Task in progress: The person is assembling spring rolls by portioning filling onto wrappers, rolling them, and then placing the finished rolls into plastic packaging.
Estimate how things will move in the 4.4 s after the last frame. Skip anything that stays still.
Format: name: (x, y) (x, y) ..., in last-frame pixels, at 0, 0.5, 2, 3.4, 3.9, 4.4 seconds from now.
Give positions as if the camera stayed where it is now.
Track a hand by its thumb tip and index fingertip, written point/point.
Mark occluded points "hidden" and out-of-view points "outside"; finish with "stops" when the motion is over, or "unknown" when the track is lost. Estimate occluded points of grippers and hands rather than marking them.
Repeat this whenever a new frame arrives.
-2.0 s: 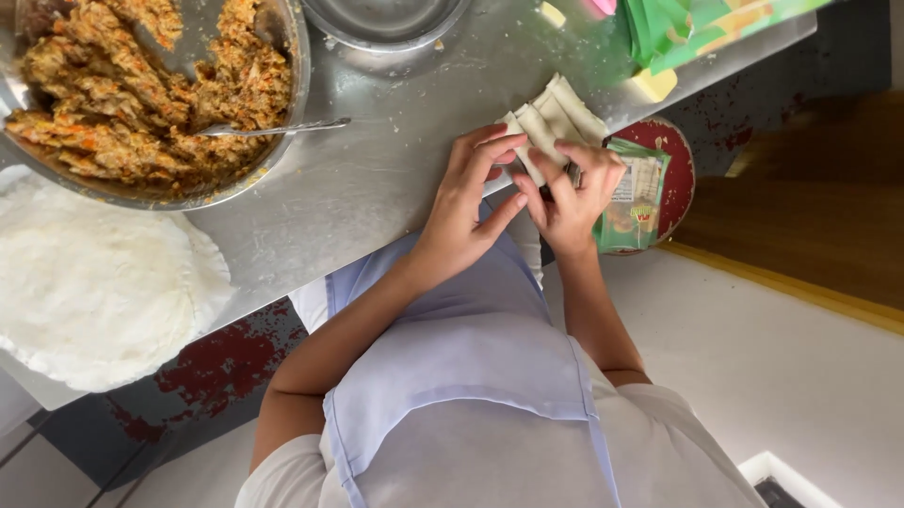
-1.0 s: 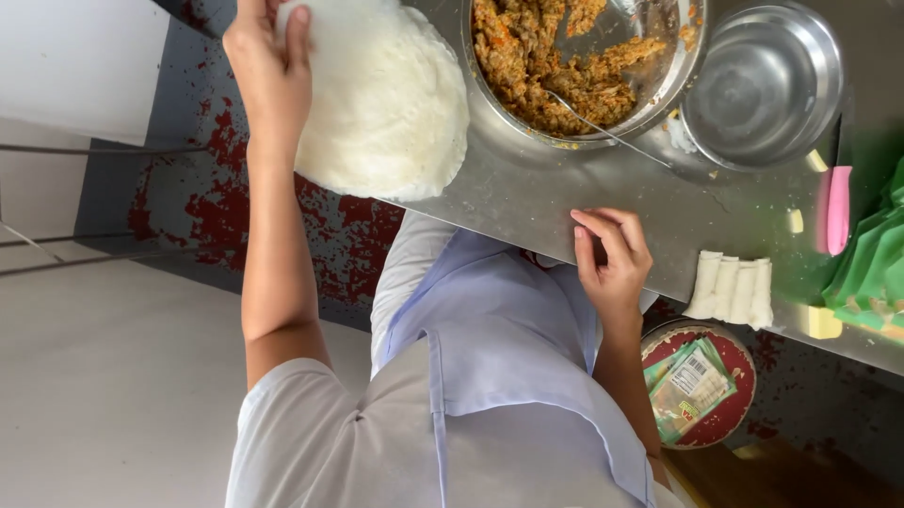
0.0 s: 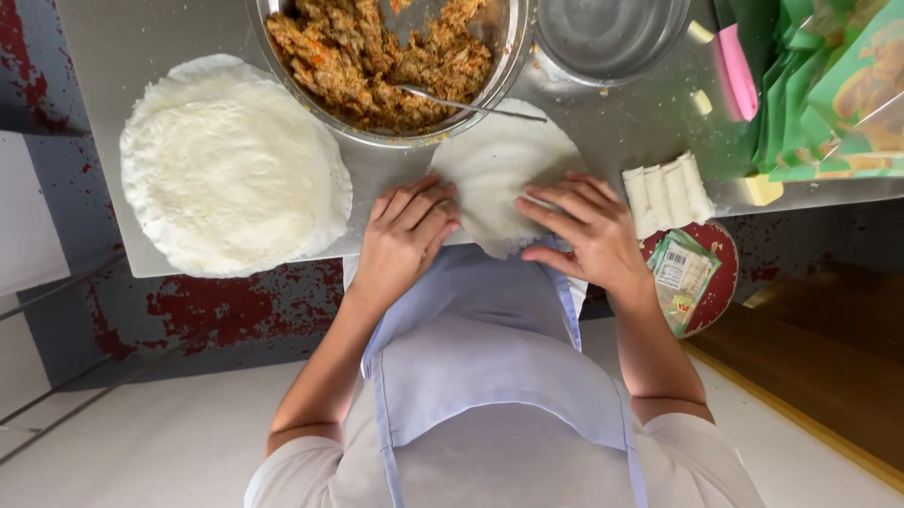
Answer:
metal fork: (473, 107) (473, 107) hidden (556, 213) (576, 202) (545, 214)
left hand: (465, 218)/(457, 212) (461, 218)/(446, 168) (430, 194)/(421, 154) (483, 247)/(486, 247) stops
right hand: (515, 250)/(516, 202) (568, 102)/(563, 80) unknown

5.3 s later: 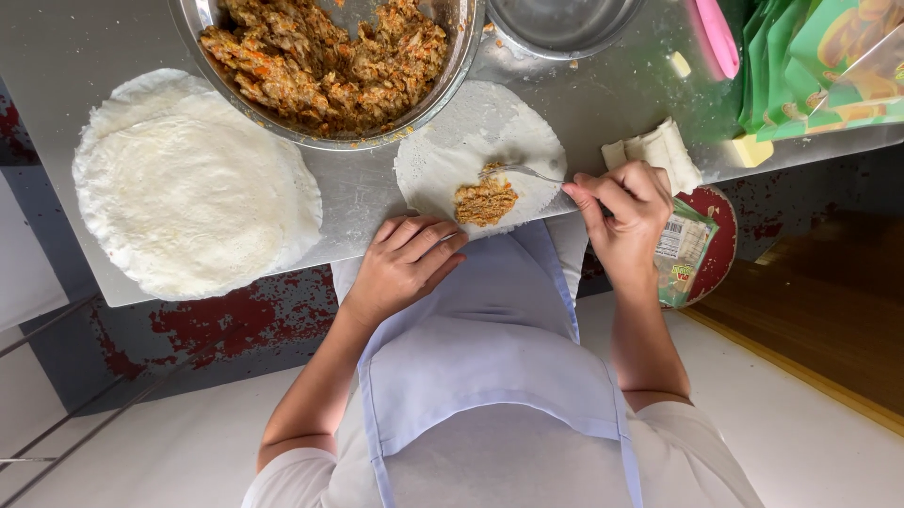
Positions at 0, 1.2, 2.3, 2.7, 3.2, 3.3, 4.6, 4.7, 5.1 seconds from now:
metal fork: (534, 172) (429, 95) stops
pink-handled knife: (709, 11) (709, 11) (709, 11) (709, 11) (709, 11) (709, 11) (703, 108) (701, 109) (697, 113)
small cheese stick: (679, 63) (689, 60) (487, 206) (485, 207) (660, 77) (657, 84) (653, 76) stops
left hand: (463, 249)/(463, 238) (461, 248)/(465, 235) (468, 242)/(476, 235) (473, 251)/(473, 238) (513, 248)/(521, 242) (525, 248)/(532, 244) (605, 106)/(646, 87) stops
right hand: (568, 180)/(576, 184) (688, 75)/(690, 55) (500, 223)/(491, 213) (489, 207)/(490, 207) (675, 75)/(676, 81) (680, 65)/(686, 65) (730, 147)/(710, 111) (729, 146)/(708, 111) (721, 148)/(701, 109)

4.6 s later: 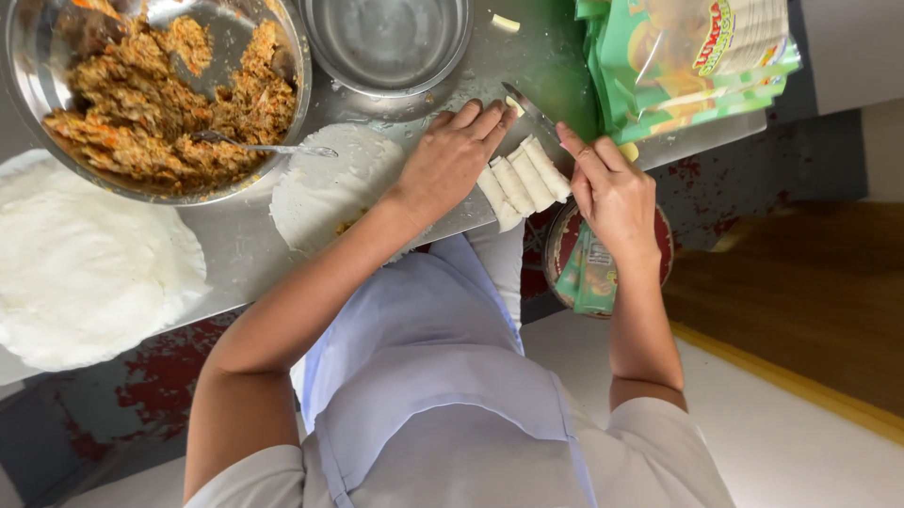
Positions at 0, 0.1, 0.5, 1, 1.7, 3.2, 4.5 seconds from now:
thin white spring roll wrapper: (336, 186) (336, 186) (336, 186) (336, 186) (336, 186) (336, 186) (306, 204)
left hand: (478, 138)/(508, 116) (479, 136)/(507, 116) (481, 134)/(506, 113) (483, 137)/(504, 119) (482, 133)/(504, 116) (319, 267)/(324, 244) (353, 250)/(348, 249)
right hand: (588, 161)/(561, 131) (586, 160)/(558, 131) (582, 162)/(554, 131) (583, 162)/(555, 133) (581, 162)/(552, 134) (546, 56)/(537, 46) (374, 264)/(373, 233)

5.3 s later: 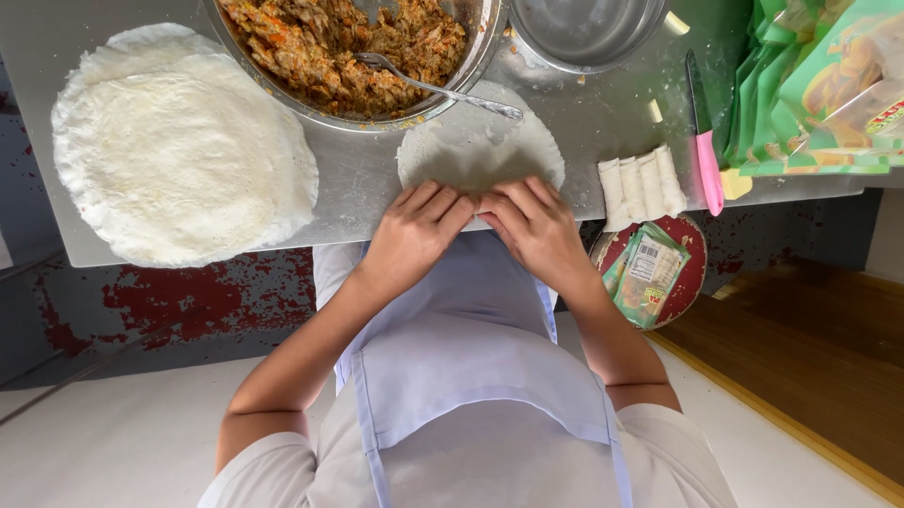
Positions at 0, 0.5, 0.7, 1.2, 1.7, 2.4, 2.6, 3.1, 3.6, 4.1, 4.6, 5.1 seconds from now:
thin white spring roll wrapper: (480, 158) (480, 151) (483, 149) (482, 155) (475, 152) (470, 148) (472, 150) (478, 151) (483, 129) (480, 111) (489, 171) (608, 195)
left hand: (474, 205)/(467, 209) (457, 216)/(459, 186) (457, 233)/(451, 185) (431, 192)/(423, 201) (463, 196)/(467, 197) (463, 163)/(458, 169) (470, 169)/(459, 171) (466, 146)/(463, 151) (455, 134)/(470, 108) (459, 128)/(471, 103) (472, 179)/(491, 135) (565, 214)/(597, 179)
right hand: (480, 208)/(482, 205) (507, 219)/(514, 185) (488, 233)/(511, 175) (536, 193)/(531, 189) (491, 189)/(490, 178) (484, 171)/(485, 161) (485, 171)/(485, 161) (492, 140)/(490, 139) (492, 118)/(493, 112) (485, 100)/(486, 87) (498, 174)/(502, 161) (591, 217)/(602, 211)

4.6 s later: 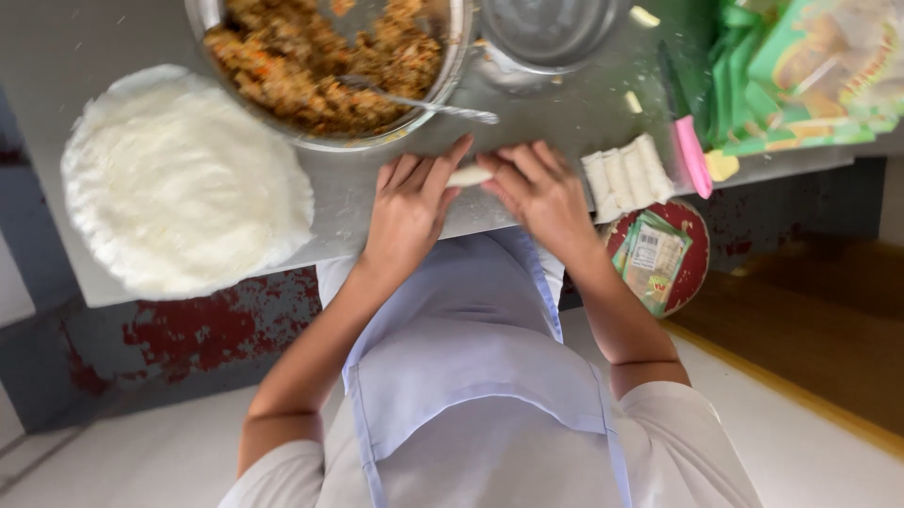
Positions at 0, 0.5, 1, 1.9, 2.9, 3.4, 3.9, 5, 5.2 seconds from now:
thin white spring roll wrapper: (469, 175) (580, 186) (590, 200) (585, 202) (588, 200) (594, 197) (567, 212) stops
thin white spring roll wrapper: hidden (182, 198) (182, 198) (182, 198) (182, 198) (182, 198) (190, 192) (446, 197) (445, 188)
left hand: (456, 184)/(468, 141) (549, 208)/(575, 172) (587, 206)/(608, 159) (587, 211)/(600, 160) (587, 208)/(612, 154) (592, 211)/(608, 153) (161, 146)/(89, 135) (387, 187)/(383, 162) (389, 181)/(368, 155)
right hand: (481, 177)/(483, 164) (577, 210)/(586, 203) (606, 224)/(622, 209) (590, 226)/(610, 220) (610, 222)/(616, 215) (606, 219)/(614, 211) (527, 225)/(521, 221) (485, 167)/(489, 157) (484, 139)/(487, 123)

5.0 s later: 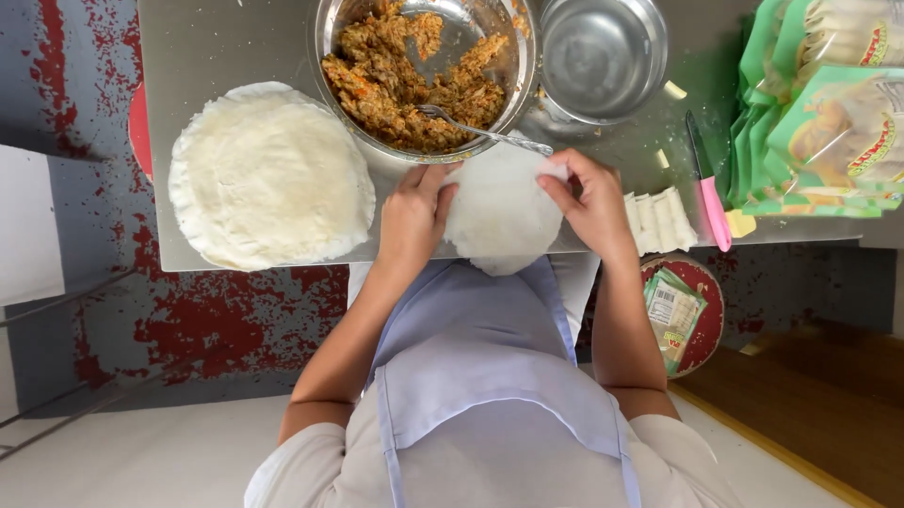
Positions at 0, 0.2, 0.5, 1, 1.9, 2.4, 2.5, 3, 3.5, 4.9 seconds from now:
metal fork: (487, 134) (487, 134) (487, 134) (487, 134) (487, 134) (487, 134) (487, 134) (497, 57) (484, 115) (551, 182)
left hand: (450, 189)/(451, 166) (453, 184)/(440, 158) (459, 208)/(449, 172) (460, 204)/(451, 165) (448, 202)/(447, 172) (444, 195)/(441, 176) (446, 194)/(441, 179) (442, 181)/(429, 139) (446, 180)/(430, 137) (456, 218)/(449, 185)
right hand: (541, 182)/(546, 173) (547, 154)/(553, 140) (546, 114)/(573, 80) (482, 184)/(488, 148) (556, 120)/(571, 97) (553, 138)/(538, 115) (564, 126)/(561, 95) (562, 80)/(536, 71) (527, 115)/(512, 121) (579, 182)/(570, 182)

